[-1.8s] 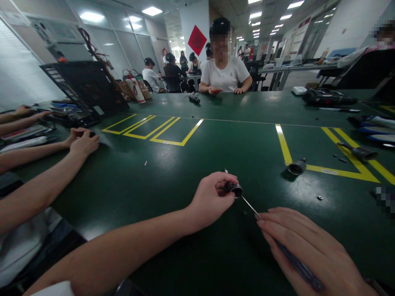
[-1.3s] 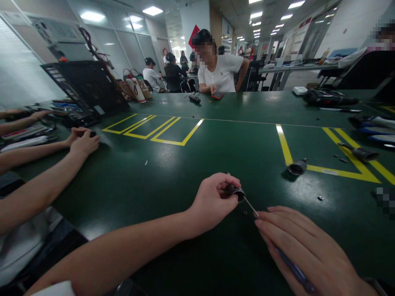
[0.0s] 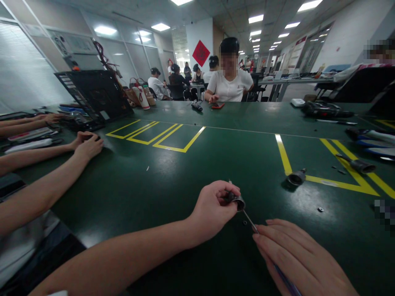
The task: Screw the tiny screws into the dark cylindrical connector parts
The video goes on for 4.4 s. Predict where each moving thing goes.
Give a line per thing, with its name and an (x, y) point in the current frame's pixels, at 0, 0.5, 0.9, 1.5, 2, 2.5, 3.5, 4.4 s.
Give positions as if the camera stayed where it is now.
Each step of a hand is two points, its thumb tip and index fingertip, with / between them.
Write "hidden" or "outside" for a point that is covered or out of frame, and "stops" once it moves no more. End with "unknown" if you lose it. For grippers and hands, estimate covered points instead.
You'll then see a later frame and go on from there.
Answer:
purple-handled screwdriver: (274, 261) (273, 260) (273, 257) (289, 215) (285, 259) (281, 228) (276, 260) (269, 262)
dark cylindrical connector: (236, 201) (237, 202) (237, 203) (237, 189) (236, 190) (235, 191) (234, 191) (237, 208)
tiny dark screw: (245, 222) (245, 222) (245, 222) (245, 222) (245, 222) (236, 220) (243, 205) hidden
left hand: (240, 206)/(240, 196) (241, 208)/(242, 197) (240, 208)/(241, 198) (239, 198)/(238, 182) (237, 195)/(238, 180) (236, 197)/(237, 181) (236, 196)/(239, 181) (239, 207)/(244, 201)
right hand: (275, 251)/(255, 245) (277, 252)/(255, 248) (275, 253)/(257, 250) (275, 207)/(272, 217) (274, 252)/(264, 250) (268, 225)/(264, 235) (268, 255)/(256, 248) (271, 252)/(254, 253)

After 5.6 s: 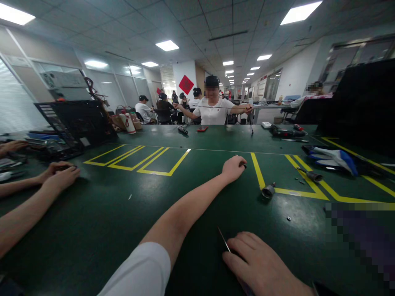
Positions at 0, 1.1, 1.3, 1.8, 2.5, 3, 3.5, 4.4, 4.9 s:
purple-handled screwdriver: (232, 257) (301, 190) (280, 196) (228, 216) (270, 216) (264, 222) (266, 217) (258, 226) (245, 236)
dark cylindrical connector: (242, 164) (263, 191) (247, 177) (206, 179) (216, 198) (216, 200) (216, 203) (218, 205) (217, 210)
dark cylindrical connector: (268, 191) (290, 187) (296, 186) (271, 167) stops
tiny metal screw: (289, 218) (289, 218) (289, 218) (289, 218) (289, 218) (245, 236) (231, 225) stops
left hand: (245, 165)/(247, 163) (273, 200)/(276, 192) (258, 183)/(257, 179) (213, 175)/(216, 175) (218, 202)/(218, 191) (220, 205)/(218, 194) (221, 213)/(221, 195) (221, 215)/(222, 197) (221, 214)/(222, 203)
right hand: (227, 267)/(224, 261) (291, 188)/(284, 185) (272, 192)/(270, 190) (226, 227)/(220, 215) (258, 208)/(261, 221) (252, 215)/(259, 233) (257, 212)/(255, 222) (249, 227)/(242, 223) (241, 239)/(229, 228)

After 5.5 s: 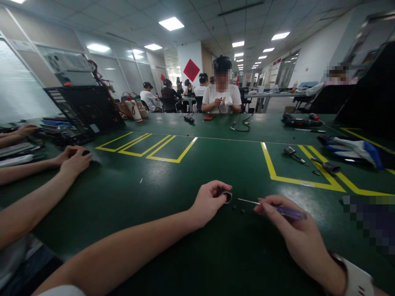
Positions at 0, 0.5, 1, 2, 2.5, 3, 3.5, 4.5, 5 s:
purple-handled screwdriver: (273, 208) (273, 201) (272, 205) (265, 216) (254, 225) (254, 226) (255, 226) (252, 227) (262, 209)
right hand: (263, 206)/(259, 207) (265, 193)/(266, 202) (262, 197)/(262, 208) (257, 216)/(250, 214) (249, 228)/(238, 221) (250, 227)/(239, 222) (252, 225)/(240, 220) (250, 230)/(236, 221) (249, 207)/(247, 208)

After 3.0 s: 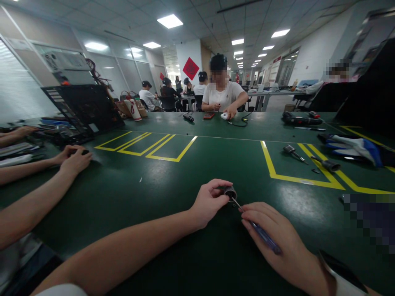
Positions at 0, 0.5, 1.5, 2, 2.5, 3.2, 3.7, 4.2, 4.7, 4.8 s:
purple-handled screwdriver: (254, 224) (255, 224) (251, 225) (261, 207) (259, 205) (257, 213) (252, 218) (253, 219) (249, 224) (249, 225)
right hand: (250, 225)/(239, 220) (251, 224)/(240, 218) (250, 228)/(236, 220) (249, 205)/(246, 206) (250, 205)/(245, 205) (247, 213)/(241, 210) (246, 220)/(238, 211) (247, 222)/(238, 213) (248, 225)/(236, 220) (249, 226)/(236, 221)

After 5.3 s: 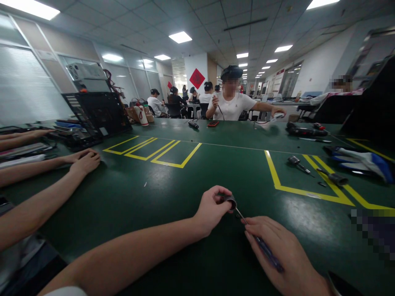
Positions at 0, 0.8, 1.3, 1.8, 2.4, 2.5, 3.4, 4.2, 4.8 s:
purple-handled screwdriver: (257, 238) (278, 225) (269, 217) (266, 238) (261, 230) (258, 228) (255, 231) (265, 238) (270, 220)
dark cylindrical connector: (230, 201) (225, 194) (224, 193) (227, 196) (230, 198) (230, 199) (230, 202) stops
left hand: (234, 205)/(232, 196) (227, 199)/(224, 187) (228, 199)/(224, 186) (228, 198)/(227, 188) (232, 203)/(233, 191) (232, 203)/(234, 191) (234, 203)/(235, 196) (234, 204)/(235, 196) (236, 207)/(237, 195)
right hand: (255, 240)/(243, 232) (265, 215)/(264, 226) (258, 207)/(259, 222) (255, 233)/(254, 243) (255, 234)/(248, 224) (253, 233)/(246, 223) (251, 235)/(241, 222) (262, 244)/(252, 232) (262, 222)/(254, 215)

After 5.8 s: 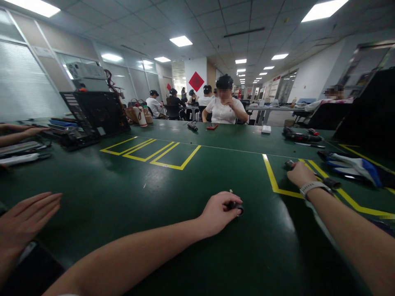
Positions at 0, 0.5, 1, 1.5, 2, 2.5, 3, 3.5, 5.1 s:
purple-handled screwdriver: (279, 185) (270, 191) (263, 196) (266, 209) (267, 209) (281, 199) (258, 211) (254, 216) (234, 168)
dark cylindrical connector: (236, 207) (236, 207) (235, 206) (230, 198) (230, 198) (228, 203) (226, 190) (220, 177) (219, 179)
dark cylindrical connector: (289, 165) (284, 167) (250, 192) (249, 202) (250, 203) (265, 194) (249, 229) (241, 228) hidden
left hand: (240, 212)/(245, 204) (240, 213)/(244, 204) (239, 214)/(243, 202) (236, 205)/(234, 190) (240, 210)/(236, 195) (242, 214)/(231, 199) (240, 197)/(232, 194) (231, 179)/(224, 178) (223, 184)/(226, 178)
right hand: (287, 161)/(287, 158) (282, 173)/(286, 169) (264, 203)/(254, 197) (267, 216)/(255, 209) (268, 216)/(256, 210) (282, 204)/(273, 201) (271, 228)/(258, 231) (263, 225)/(248, 227) (228, 173)/(228, 167)

